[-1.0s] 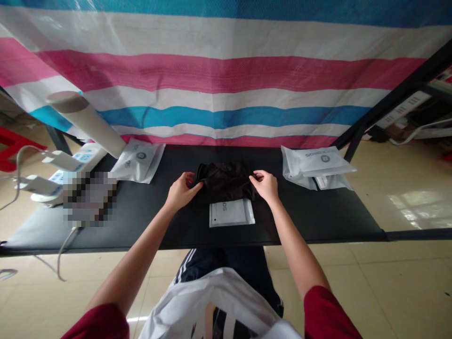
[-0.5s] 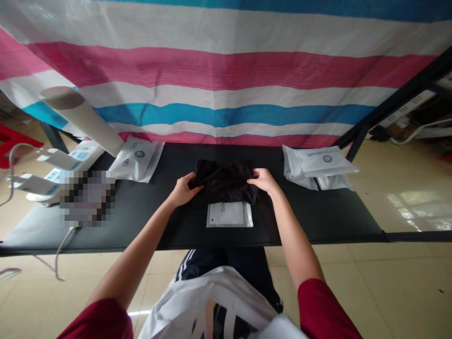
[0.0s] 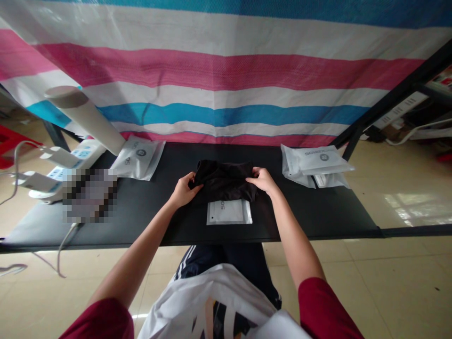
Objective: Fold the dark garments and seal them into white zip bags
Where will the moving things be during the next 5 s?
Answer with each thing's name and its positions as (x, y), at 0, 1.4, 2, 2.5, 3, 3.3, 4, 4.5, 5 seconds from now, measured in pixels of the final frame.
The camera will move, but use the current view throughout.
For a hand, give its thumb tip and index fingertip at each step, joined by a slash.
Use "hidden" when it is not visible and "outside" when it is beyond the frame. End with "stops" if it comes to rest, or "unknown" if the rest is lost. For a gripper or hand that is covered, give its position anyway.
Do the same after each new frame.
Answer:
dark fabric garment: (225, 181) (223, 194) (227, 209) (229, 206) (230, 202) (229, 197) (227, 189) (225, 199) (254, 192)
white zip bag with logo: (229, 210) (229, 210) (229, 210) (229, 210) (229, 210) (229, 210) (229, 210) (219, 213) (216, 199)
left hand: (202, 185)/(197, 184) (199, 197)/(192, 189) (231, 254)/(232, 231) (220, 243)/(230, 229) (233, 214)/(229, 205) (228, 205)/(220, 184) (222, 205)/(215, 188) (250, 227)/(244, 230) (234, 214)/(229, 219)
right hand: (246, 179)/(248, 177) (248, 193)/(250, 187) (224, 176)/(224, 173) (234, 200)/(230, 200) (246, 200)/(239, 196) (231, 228)/(227, 210) (230, 183)/(233, 178) (228, 202)/(234, 200) (258, 192)/(250, 192)

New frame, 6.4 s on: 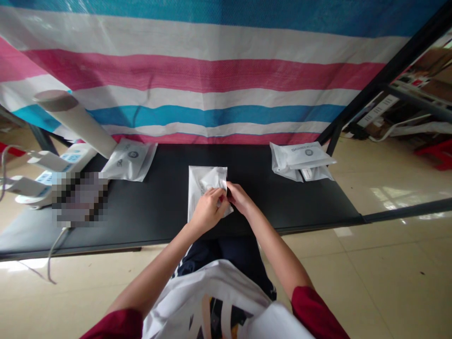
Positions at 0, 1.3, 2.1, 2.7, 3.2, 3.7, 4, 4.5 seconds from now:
white zip bag with logo: (208, 187) (215, 193) (223, 204) (264, 200) (328, 205) stops
white zip bag with logo: (130, 160) (130, 160) (130, 160) (130, 160) (131, 157) (160, 169) (209, 204) (213, 210)
left hand: (226, 199)/(225, 204) (230, 217)/(229, 221) (238, 232)/(241, 234) (234, 235)/(237, 235) (143, 169)/(139, 163) (167, 176)/(157, 162) (213, 202)/(203, 187) (217, 175)/(216, 178)
right hand: (224, 181)/(223, 189) (231, 215)/(239, 213) (235, 187)/(238, 186) (276, 212)/(274, 215) (335, 220)/(339, 225) unknown

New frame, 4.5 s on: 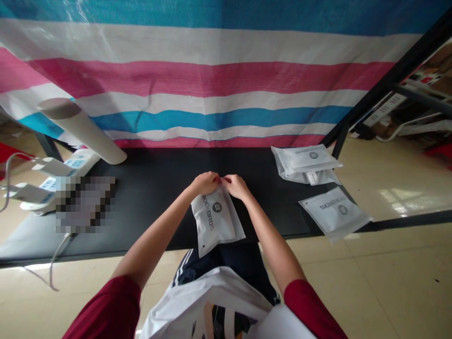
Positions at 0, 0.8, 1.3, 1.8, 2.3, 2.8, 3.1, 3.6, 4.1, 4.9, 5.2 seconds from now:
white zip bag with logo: (215, 216) (222, 203) (223, 205) (224, 207) (228, 226) stops
dark brown fabric garment: hidden hidden hidden (259, 197) (228, 202) (220, 202) (223, 197) (227, 197) (224, 196) (218, 192) (217, 192)
left hand: (219, 180)/(218, 183) (235, 179)/(231, 168) (227, 203)/(221, 180) (235, 209)/(230, 187) (219, 199)/(211, 182) (194, 200)/(189, 196) (194, 205)/(203, 187) (204, 214)/(205, 189) (222, 203)/(216, 201) (205, 216)/(192, 187) (197, 207)/(190, 186)
right hand: (220, 178)/(222, 185) (243, 216)/(240, 213) (228, 201)/(228, 198) (259, 194)/(256, 191) (242, 191)/(241, 194) (247, 199)/(248, 199) (251, 192)/(249, 192) (270, 186)/(256, 194) (244, 198)/(241, 199) (237, 212)/(246, 187) (243, 205)/(246, 188)

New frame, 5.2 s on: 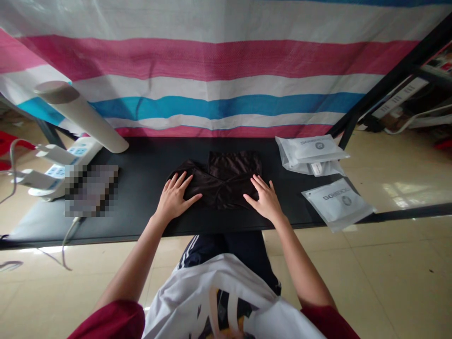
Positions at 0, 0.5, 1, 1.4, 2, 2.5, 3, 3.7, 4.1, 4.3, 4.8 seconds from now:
dark brown fabric garment: (220, 182) (220, 185) (220, 184) (219, 184) (218, 186) (234, 181) (228, 195) (231, 189) (232, 189) (231, 187) (232, 199)
left hand: (199, 196)/(192, 176) (190, 229)/(180, 188) (189, 219)/(182, 193) (186, 213)/(183, 194) (162, 196)/(157, 191) (223, 179)/(222, 173) (209, 239)/(216, 211) (208, 188)/(202, 182) (210, 192)/(201, 188) (209, 190)/(203, 185) (207, 209)/(210, 196)
right hand: (246, 194)/(248, 178) (263, 186)/(260, 184) (261, 187)/(258, 186) (260, 189)/(257, 187) (261, 189)/(258, 188) (262, 188)/(258, 188) (253, 234)/(249, 212) (257, 187)/(260, 187) (252, 186)/(255, 171) (253, 184)/(252, 175) (264, 197)/(258, 195)

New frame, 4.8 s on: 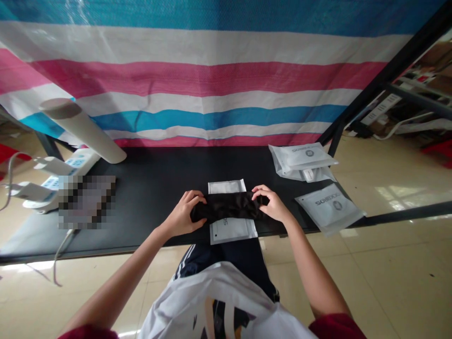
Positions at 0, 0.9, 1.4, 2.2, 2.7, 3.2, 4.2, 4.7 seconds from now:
white zip bag with logo: (232, 224) (232, 224) (232, 224) (232, 224) (232, 224) (232, 224) (207, 191) (215, 186)
dark brown fabric garment: (228, 206) (227, 189) (229, 201) (229, 196) (225, 190) (225, 185) (239, 201) hidden
left hand: (203, 217)/(206, 204) (197, 202)/(202, 197) (241, 253)/(249, 232) (226, 201)/(219, 190) (219, 197)/(214, 187) (231, 211)/(230, 201) (221, 203)/(220, 205) (232, 204)/(231, 209)
right hand: (259, 204)/(253, 202) (257, 194)/(253, 189) (235, 180)/(225, 180) (242, 180)/(230, 170) (230, 209)/(223, 200) (227, 185)/(227, 179) (242, 199)/(235, 198) (230, 189)/(230, 192)

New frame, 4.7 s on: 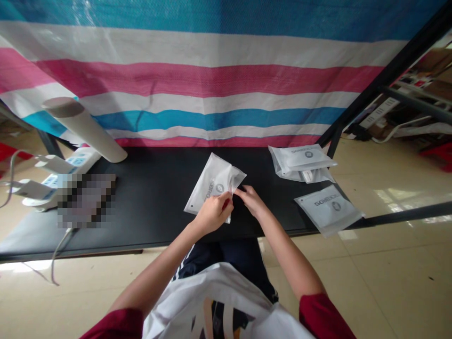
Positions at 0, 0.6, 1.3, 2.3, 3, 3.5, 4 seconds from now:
white zip bag with logo: (215, 186) (218, 191) (219, 192) (252, 202) (323, 187) (313, 186) (313, 186)
left hand: (231, 203)/(231, 208) (234, 202)/(231, 205) (234, 220)/(234, 220) (256, 250)/(253, 250) (206, 207)/(206, 208) stops
right hand: (230, 189)/(230, 191) (217, 189)/(217, 191) (233, 219)/(241, 219) (262, 202)/(262, 207) (332, 201)/(343, 199) (323, 160)/(329, 157) unknown

